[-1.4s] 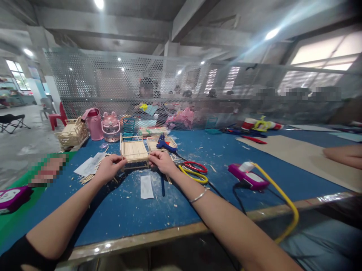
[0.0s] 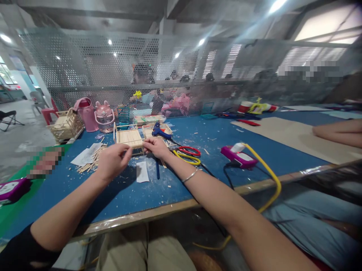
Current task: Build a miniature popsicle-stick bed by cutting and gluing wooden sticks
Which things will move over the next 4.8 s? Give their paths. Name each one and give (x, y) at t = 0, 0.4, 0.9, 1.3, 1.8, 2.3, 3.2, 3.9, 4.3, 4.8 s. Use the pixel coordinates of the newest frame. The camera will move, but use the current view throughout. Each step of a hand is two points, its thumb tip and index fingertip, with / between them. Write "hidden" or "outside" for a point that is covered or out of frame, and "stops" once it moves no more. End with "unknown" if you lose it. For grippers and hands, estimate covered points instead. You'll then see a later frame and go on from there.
left hand: (130, 148)/(129, 150) (148, 157)/(146, 157) (139, 146)/(140, 146) (139, 146)/(139, 148) (112, 156)/(105, 157) (120, 150)/(116, 154) (121, 150)/(122, 146) (119, 150)/(119, 147) (120, 149)/(119, 148) (119, 148)/(120, 151)

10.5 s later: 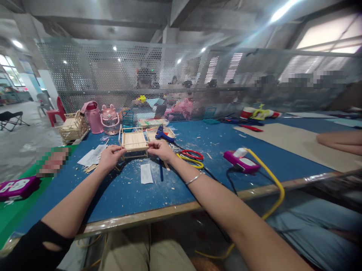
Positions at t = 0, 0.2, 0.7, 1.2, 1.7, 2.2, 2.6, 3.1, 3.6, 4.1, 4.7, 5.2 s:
thin wooden stick: (137, 149) (137, 149) (135, 149) (142, 146) (143, 146) (143, 149) (142, 152) (142, 154) (141, 154) (146, 157) (158, 160) (138, 146)
blue-handled cutting pliers: (161, 169) (161, 169) (161, 169) (161, 169) (161, 169) (161, 169) (161, 169) (161, 169) (161, 159) (159, 146) (161, 138) (149, 149)
left hand: (126, 149)/(125, 153) (126, 150)/(125, 153) (123, 148)/(120, 149) (145, 149)/(145, 150) (144, 150)/(145, 151) (156, 161)/(162, 159) (142, 156)/(146, 155) (143, 156)/(146, 157) (143, 155)/(145, 158) (148, 160)/(151, 166) (157, 160)/(160, 166) (140, 146)/(142, 146)
right hand: (147, 151)/(146, 147) (147, 149)/(146, 149) (146, 149)/(147, 150) (147, 149)/(147, 150) (146, 148)/(148, 151) (176, 137)/(181, 142) (181, 157)/(182, 157) (166, 158)/(171, 163) (159, 163)/(163, 166) (164, 137)/(166, 140) (160, 153)/(150, 141) (155, 160)/(145, 143)

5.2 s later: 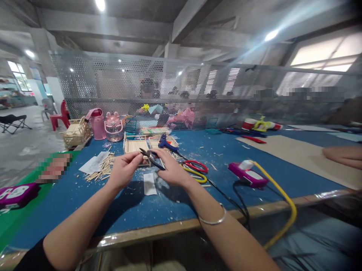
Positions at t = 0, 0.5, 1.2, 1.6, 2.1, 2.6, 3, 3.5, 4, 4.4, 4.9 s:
left hand: (145, 155)/(147, 155) (144, 159)/(147, 161) (145, 162)/(147, 163) (145, 162)/(145, 166) (145, 162)/(146, 164) (145, 158)/(147, 156) stops
right hand: (160, 171)/(149, 152) (161, 173)/(150, 149) (161, 174)/(149, 151) (160, 174)/(148, 154) (159, 174)/(148, 163) (157, 172)/(148, 152) (159, 173)/(148, 151) (159, 173)/(150, 150) (159, 172)/(148, 153) (159, 174)/(148, 155) (158, 174)/(147, 156)

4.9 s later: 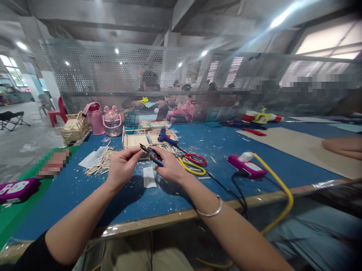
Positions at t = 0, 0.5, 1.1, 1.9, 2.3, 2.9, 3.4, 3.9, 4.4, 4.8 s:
blue-handled cutting pliers: (152, 154) (151, 156) (152, 157) (165, 153) (164, 163) (187, 173) stops
scissors with red and yellow handles: (189, 163) (189, 163) (189, 163) (189, 163) (189, 163) (183, 161) (186, 157) (155, 151) (158, 161) (159, 163)
right hand: (158, 167)/(146, 150) (158, 167)/(149, 156) (158, 168)/(149, 165) (167, 161)/(170, 151) (166, 173)/(172, 159) (192, 164)/(187, 160) (196, 160)/(186, 149) (151, 158)/(148, 147) (146, 173)/(147, 152) (146, 172)/(146, 153)

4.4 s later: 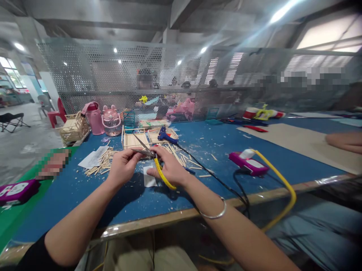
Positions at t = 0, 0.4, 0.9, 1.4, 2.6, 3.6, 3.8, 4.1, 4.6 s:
right hand: (145, 172)/(147, 151) (146, 170)/(145, 152) (145, 171)/(146, 152) (146, 167)/(146, 157) (142, 175)/(146, 150) (145, 169)/(148, 152) (145, 169)/(148, 152) (146, 164)/(147, 157) (144, 170)/(146, 150)

